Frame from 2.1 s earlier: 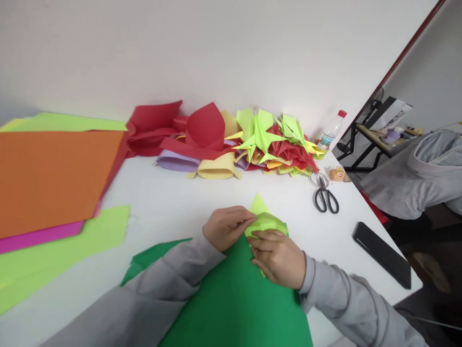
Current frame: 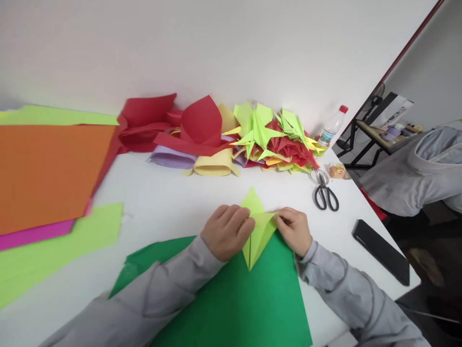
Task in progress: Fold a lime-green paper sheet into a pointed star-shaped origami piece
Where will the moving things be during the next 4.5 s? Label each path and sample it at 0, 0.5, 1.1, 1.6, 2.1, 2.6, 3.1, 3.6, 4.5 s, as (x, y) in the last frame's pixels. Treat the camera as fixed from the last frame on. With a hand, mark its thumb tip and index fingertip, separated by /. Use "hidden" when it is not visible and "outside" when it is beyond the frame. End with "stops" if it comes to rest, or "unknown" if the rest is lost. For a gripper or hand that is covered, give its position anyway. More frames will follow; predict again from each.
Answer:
lime-green folded origami paper: (258, 227) (262, 226) (263, 226) (259, 224) (257, 222) (257, 223) (257, 223) (251, 229) (245, 231)
left hand: (251, 217)/(252, 226) (263, 239)/(266, 234) (259, 237)/(266, 230) (261, 235)/(265, 230) (261, 232)/(265, 230) (257, 230)/(261, 231) (257, 229)/(261, 232) (258, 226)/(254, 218) (254, 202)/(256, 188)
right hand: (274, 215)/(268, 221) (276, 215)/(271, 220) (286, 221)/(273, 220) (279, 224)/(266, 223) (271, 227)/(264, 220) (269, 230)/(265, 223) (267, 231)/(263, 226) (263, 240)/(259, 236) (262, 240)/(260, 240)

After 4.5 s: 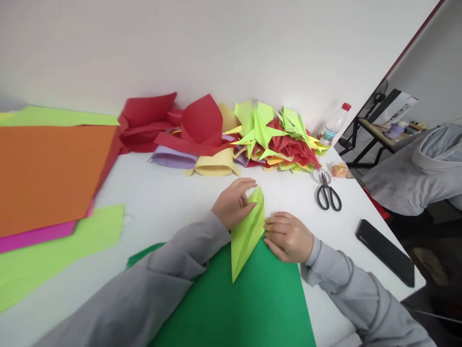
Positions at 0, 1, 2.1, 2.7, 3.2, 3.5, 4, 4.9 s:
lime-green folded origami paper: (247, 231) (244, 235) (242, 239) (242, 239) (242, 241) (242, 241) (237, 245) (248, 245)
left hand: (256, 202)/(258, 188) (259, 195)/(253, 193) (260, 197)/(255, 193) (256, 189)/(255, 195) (260, 193)/(253, 196) (258, 194)/(253, 195) (258, 195)/(254, 195) (254, 235)/(264, 228)
right hand: (264, 241)/(262, 240) (262, 244)/(261, 243) (258, 251)/(265, 249) (257, 252)/(265, 251) (257, 252)/(264, 250) (257, 252)/(265, 251) (254, 258)/(256, 253) (257, 253)/(265, 251)

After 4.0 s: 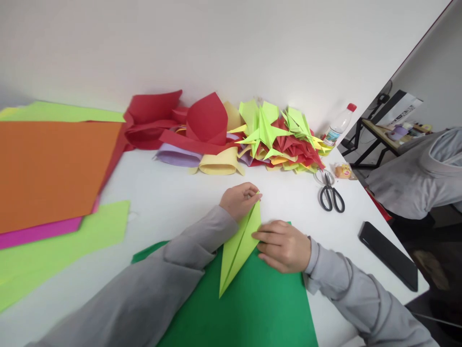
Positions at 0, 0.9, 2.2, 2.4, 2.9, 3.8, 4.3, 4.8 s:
lime-green folded origami paper: (240, 245) (251, 244) (252, 241) (253, 241) (252, 243) (254, 241) stops
left hand: (262, 195)/(258, 195) (257, 235)/(267, 228) (257, 243)/(262, 219) (259, 244)/(261, 216) stops
right hand: (258, 258)/(259, 253) (261, 253)/(268, 251) (263, 242)/(261, 229) (261, 243)/(258, 221) (255, 231)/(256, 209) (253, 210)/(255, 194) (251, 209)/(254, 192) (256, 206)/(253, 194)

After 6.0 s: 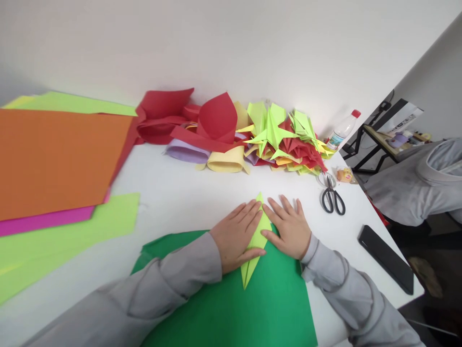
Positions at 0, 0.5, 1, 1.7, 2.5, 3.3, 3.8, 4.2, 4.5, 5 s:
right hand: (261, 233)/(262, 205) (253, 257)/(260, 214) (244, 280)/(255, 220) (248, 279)/(254, 222) (241, 278)/(253, 220) (265, 233)/(266, 211) (257, 244)/(257, 215) (262, 230)/(257, 213) (251, 225)/(255, 198) (252, 209)/(256, 190)

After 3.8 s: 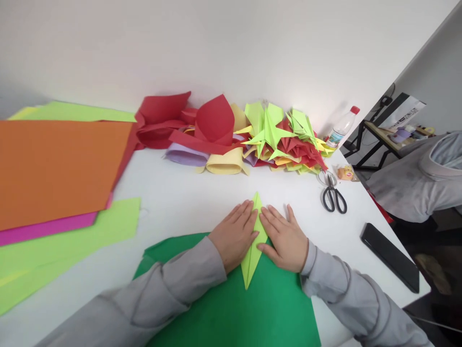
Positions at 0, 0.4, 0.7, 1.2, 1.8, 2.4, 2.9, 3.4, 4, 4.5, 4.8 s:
lime-green folded origami paper: (255, 241) (255, 240) (255, 242) (257, 240) (258, 236) (252, 230) (252, 235) (251, 238) (252, 230) (259, 236) (254, 235)
left hand: (257, 229)/(256, 211) (258, 232)/(258, 212) (260, 230)/(260, 211) (260, 232)/(259, 213) (259, 235)/(260, 220) (263, 263)/(258, 248) (266, 297)/(252, 291) unknown
right hand: (258, 245)/(257, 216) (262, 231)/(257, 214) (251, 226)/(254, 199) (251, 210)/(255, 190) (259, 207)/(255, 192) (260, 206)/(255, 192) (260, 206)/(256, 192) (260, 206)/(255, 192) (268, 202)/(267, 184) (259, 223)/(265, 207) (260, 225)/(273, 203)

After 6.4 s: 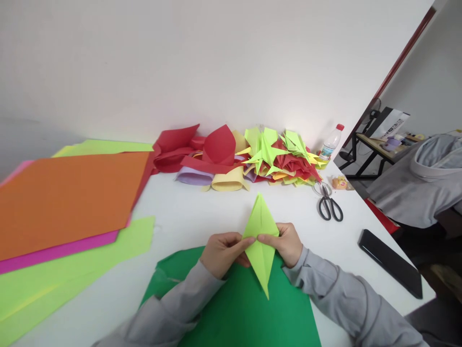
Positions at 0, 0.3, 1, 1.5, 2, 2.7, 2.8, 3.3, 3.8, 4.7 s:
lime-green folded origami paper: (261, 243) (261, 238) (258, 241) (269, 224) (274, 219) (261, 251) (261, 253) (255, 275) (258, 280) (255, 276)
left hand: (260, 240)/(249, 253) (261, 243)/(252, 257) (265, 252)/(259, 266) (271, 262)/(257, 272) (271, 261)/(257, 277) (261, 245)/(254, 262) (262, 245)/(256, 263) (258, 244)/(258, 257) (244, 227)/(245, 244) (246, 228)/(249, 238)
right hand: (258, 238)/(258, 236) (260, 234)/(259, 233) (256, 240)/(254, 235) (269, 221)/(267, 218) (275, 216)/(273, 213) (257, 253)/(254, 246) (257, 254)/(253, 247) (249, 270)/(249, 273) (250, 276)/(252, 279) (249, 272)/(252, 275)

